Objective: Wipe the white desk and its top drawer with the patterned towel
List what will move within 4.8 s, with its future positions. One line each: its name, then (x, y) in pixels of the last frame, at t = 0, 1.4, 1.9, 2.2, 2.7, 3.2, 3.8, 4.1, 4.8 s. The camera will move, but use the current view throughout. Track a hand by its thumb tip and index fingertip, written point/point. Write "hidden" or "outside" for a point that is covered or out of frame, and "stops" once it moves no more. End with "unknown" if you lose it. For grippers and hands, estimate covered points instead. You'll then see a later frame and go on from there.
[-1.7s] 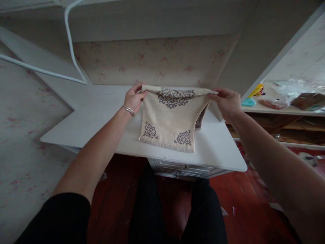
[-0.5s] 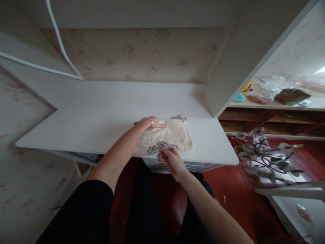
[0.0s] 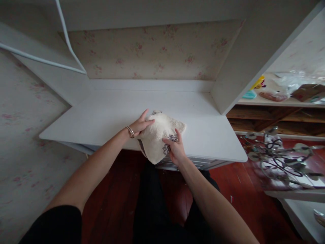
cream patterned towel: (160, 136) (166, 133) (167, 125) (165, 121) (163, 122) stops
white-fronted wooden drawer: (189, 161) (189, 161) (189, 161) (189, 161) (189, 161) (189, 161) (191, 165) (192, 167) (206, 197)
left hand: (156, 122)/(151, 112) (156, 130)/(154, 120) (169, 128)/(169, 121) (169, 125)/(169, 119) (143, 131)/(142, 126) (142, 132)/(143, 129) (191, 173)/(192, 162) (189, 170)/(191, 163) (187, 192)/(190, 186)
right hand: (164, 139)/(176, 129) (182, 126)/(183, 121) (194, 180)/(194, 180) (203, 208)/(202, 206) (238, 146)/(237, 140) (229, 143)/(227, 139) (228, 147)/(227, 140) (228, 151)/(228, 143) (227, 150)/(227, 142)

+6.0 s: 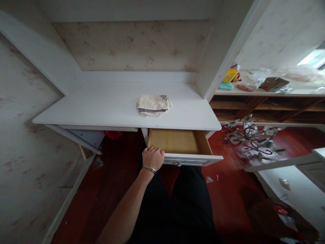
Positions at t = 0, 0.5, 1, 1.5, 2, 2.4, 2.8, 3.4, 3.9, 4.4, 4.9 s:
cream patterned towel: (153, 105) (153, 105) (153, 105) (154, 103) (158, 108) (161, 112) (163, 119) (168, 144) (167, 145) (166, 153) (170, 161)
white-fronted wooden drawer: (180, 146) (181, 154) (182, 169) (179, 165) (181, 165) (178, 164) (180, 165) (182, 163) stops
left hand: (161, 150)/(161, 154) (160, 165)/(161, 167) (160, 187)/(160, 186) (163, 184)/(164, 179) (162, 183)/(162, 187) (162, 184)/(163, 186) (162, 183)/(163, 186) (162, 182)/(164, 185) (162, 181)/(164, 183) stops

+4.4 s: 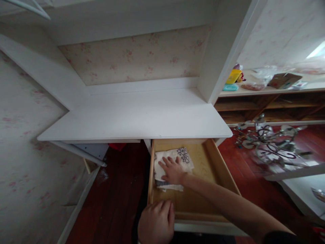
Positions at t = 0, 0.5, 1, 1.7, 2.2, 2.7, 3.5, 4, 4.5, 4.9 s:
cream patterned towel: (173, 168) (178, 178) (178, 175) (180, 170) (191, 159) (200, 186) (170, 176) (170, 158) (196, 159) (202, 186)
left hand: (169, 205)/(172, 206) (169, 206)/(172, 205) (170, 205)/(172, 204) (170, 204)/(172, 205) (170, 203)/(172, 203) (171, 205)/(173, 204) (168, 206)/(170, 213) (168, 205)/(170, 211) stops
right hand: (163, 178)/(160, 162) (178, 159)/(173, 156) (200, 153)/(194, 150) (171, 172)/(167, 161) (182, 153)/(180, 145) (201, 206)/(189, 173) (160, 188)/(159, 165) (162, 164)/(161, 147) (195, 168)/(189, 151) (206, 200)/(194, 177)

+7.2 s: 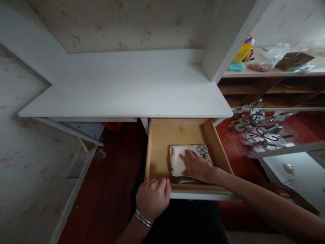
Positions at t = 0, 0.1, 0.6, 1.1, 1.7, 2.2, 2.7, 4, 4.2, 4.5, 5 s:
cream patterned towel: (189, 161) (181, 162) (168, 138) (178, 138) (178, 135) (173, 137) (164, 140) (203, 173) (196, 157) (188, 159) (186, 159)
right hand: (183, 174)/(179, 156) (174, 175)/(173, 155) (158, 144)/(161, 130) (171, 145)/(172, 132) (180, 139)/(172, 131) (182, 136)/(176, 129) (164, 146)/(161, 149) (212, 173)/(200, 173) (205, 155)/(194, 153) (192, 157)/(189, 158) (187, 160)/(184, 152)

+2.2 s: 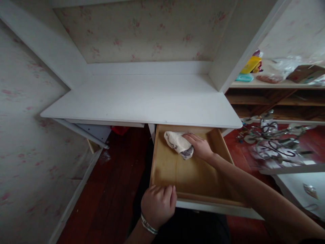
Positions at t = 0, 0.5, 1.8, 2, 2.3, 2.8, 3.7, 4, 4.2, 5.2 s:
cream patterned towel: (180, 144) (171, 148) (212, 186) (204, 167) (195, 169) (193, 169) (169, 168) (164, 157) (164, 143) (171, 142)
right hand: (189, 144)/(183, 137) (170, 153)/(167, 156) (221, 187)/(208, 185) (213, 166)/(202, 163) (199, 168)/(196, 169) (194, 169)/(191, 161) (168, 161)/(166, 164) (160, 147)/(157, 151) (160, 133)/(159, 136) (170, 140)/(168, 140)

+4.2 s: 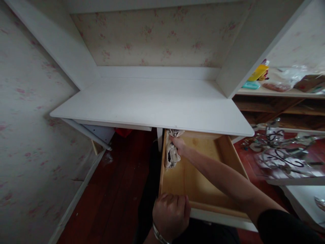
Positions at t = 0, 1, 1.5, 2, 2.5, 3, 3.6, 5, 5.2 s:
cream patterned towel: (173, 148) (179, 147) (219, 154) (222, 199) (194, 185) (176, 169) (180, 154) (213, 167) (213, 189)
right hand: (169, 138)/(167, 140) (178, 145)/(176, 145) (217, 153)/(214, 154) (236, 205)/(229, 199) (200, 193)/(191, 187) (169, 157)/(168, 161) (179, 152)/(178, 151) (226, 173)/(210, 164) (225, 196)/(217, 197)

